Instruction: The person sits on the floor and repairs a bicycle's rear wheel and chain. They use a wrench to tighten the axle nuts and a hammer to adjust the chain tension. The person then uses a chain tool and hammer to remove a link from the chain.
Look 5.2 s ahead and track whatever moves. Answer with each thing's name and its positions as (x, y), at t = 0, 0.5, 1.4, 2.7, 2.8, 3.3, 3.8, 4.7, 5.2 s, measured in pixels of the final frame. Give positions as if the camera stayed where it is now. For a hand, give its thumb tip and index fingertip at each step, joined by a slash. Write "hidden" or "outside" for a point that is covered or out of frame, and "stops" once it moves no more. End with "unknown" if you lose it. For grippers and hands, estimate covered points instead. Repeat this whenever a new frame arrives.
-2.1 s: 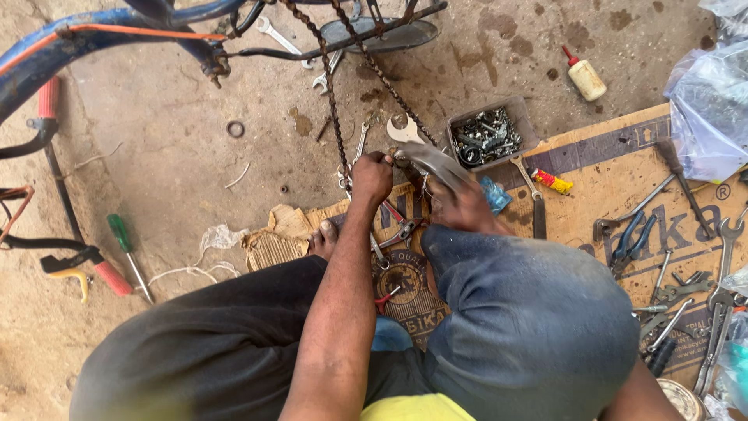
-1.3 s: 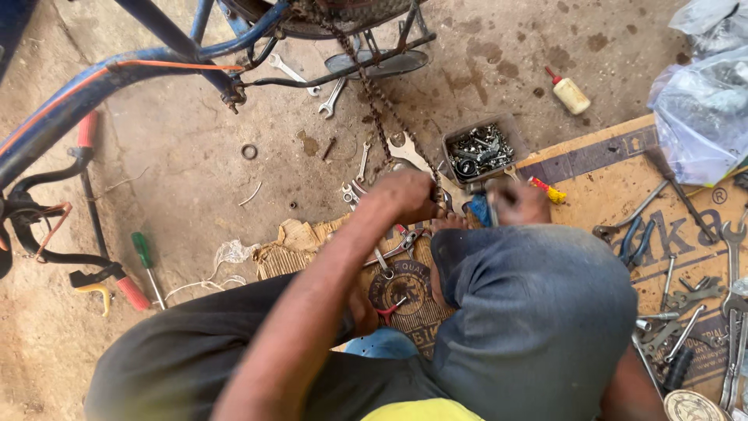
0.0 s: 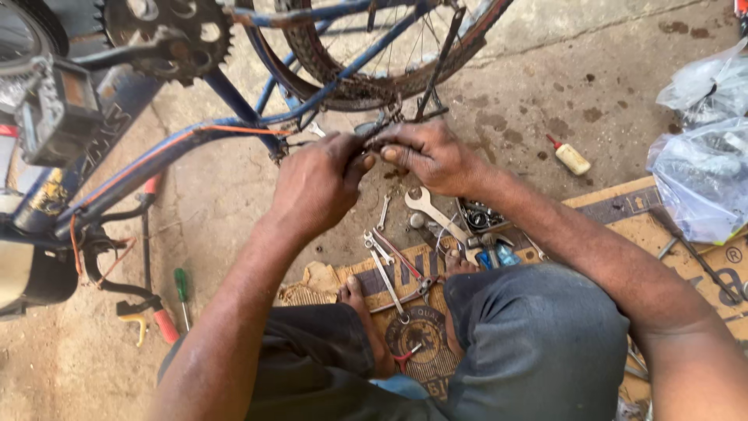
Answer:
rusty bicycle chain: (376, 131) (375, 126) (388, 125) (422, 174) (423, 181) (433, 188) (430, 186) (427, 182) (425, 182)
left hand: (367, 160)/(358, 152) (366, 144)/(354, 155) (382, 158)/(373, 164) (425, 230)/(425, 219) (425, 232)/(426, 224) (418, 251)/(417, 246) (419, 249)/(412, 244) (425, 226)/(423, 219) (423, 232)/(422, 229)
right hand: (388, 154)/(378, 148) (380, 151)/(388, 156) (396, 154)/(395, 158) (441, 232)/(430, 219) (439, 235)/(429, 225) (440, 241)/(435, 236) (441, 237)/(434, 233) (440, 231)/(430, 222) (446, 237)/(444, 224)

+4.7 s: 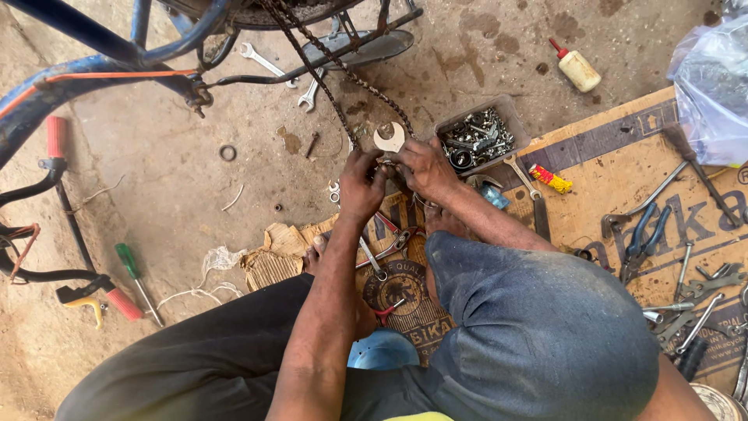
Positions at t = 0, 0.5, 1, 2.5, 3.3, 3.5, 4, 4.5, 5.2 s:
steel claw hammer: (482, 186) (482, 186) (480, 203) (415, 183) (423, 229) (409, 233) stops
rusty bicycle chain: (383, 101) (381, 100) (390, 102) (391, 87) (395, 94) (389, 85) (326, 89) (327, 89) (396, 88)
left hand: (383, 165)/(380, 154) (381, 169)/(380, 165) (384, 175)/(384, 167) (385, 173)/(384, 166) (384, 174)/(382, 167) (385, 174)/(383, 168) (378, 175)/(377, 166) (377, 179)/(377, 167) (385, 176)/(385, 168)
right hand: (403, 166)/(389, 155) (411, 172)/(409, 156) (479, 229)/(487, 218) (436, 210)/(431, 179) (439, 212)/(440, 191) (438, 205)/(439, 192) (340, 118)/(333, 119) (341, 120)/(342, 124) (406, 173)/(409, 164)

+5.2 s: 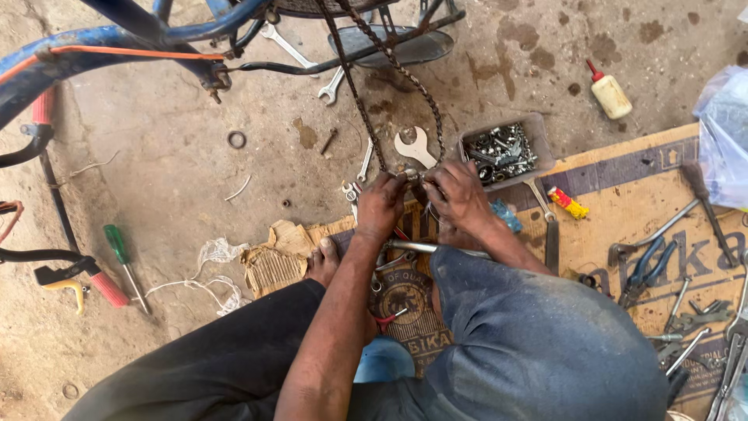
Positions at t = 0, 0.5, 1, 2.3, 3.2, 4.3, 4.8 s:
steel claw hammer: (425, 248) (425, 248) (425, 248) (459, 195) (485, 238) (533, 221) (533, 221)
rusty bicycle chain: (425, 101) (426, 104) (426, 105) (425, 103) (418, 138) (435, 103) (393, 93)
left hand: (405, 187)/(406, 179) (405, 188)/(405, 179) (403, 189)/(405, 179) (403, 185)/(404, 177) (464, 200)/(454, 195) (532, 178)/(526, 174) (490, 175)/(490, 170)
right hand: (426, 186)/(431, 178) (420, 183)/(421, 174) (420, 183)/(421, 174) (460, 219)/(455, 201) (493, 202)/(481, 202) (533, 181)/(531, 172) (634, 241)/(645, 244)

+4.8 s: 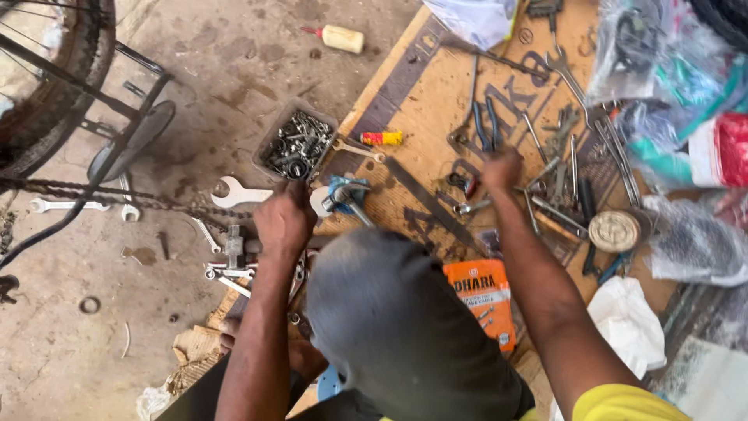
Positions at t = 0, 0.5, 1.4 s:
rusty bicycle chain: (169, 206) (180, 230) (237, 225)
left hand: (305, 202)/(304, 197) (302, 210)/(301, 207) (317, 227)/(320, 231)
right hand: (482, 157)/(491, 153) (481, 167)/(496, 165) (334, 279)/(325, 258)

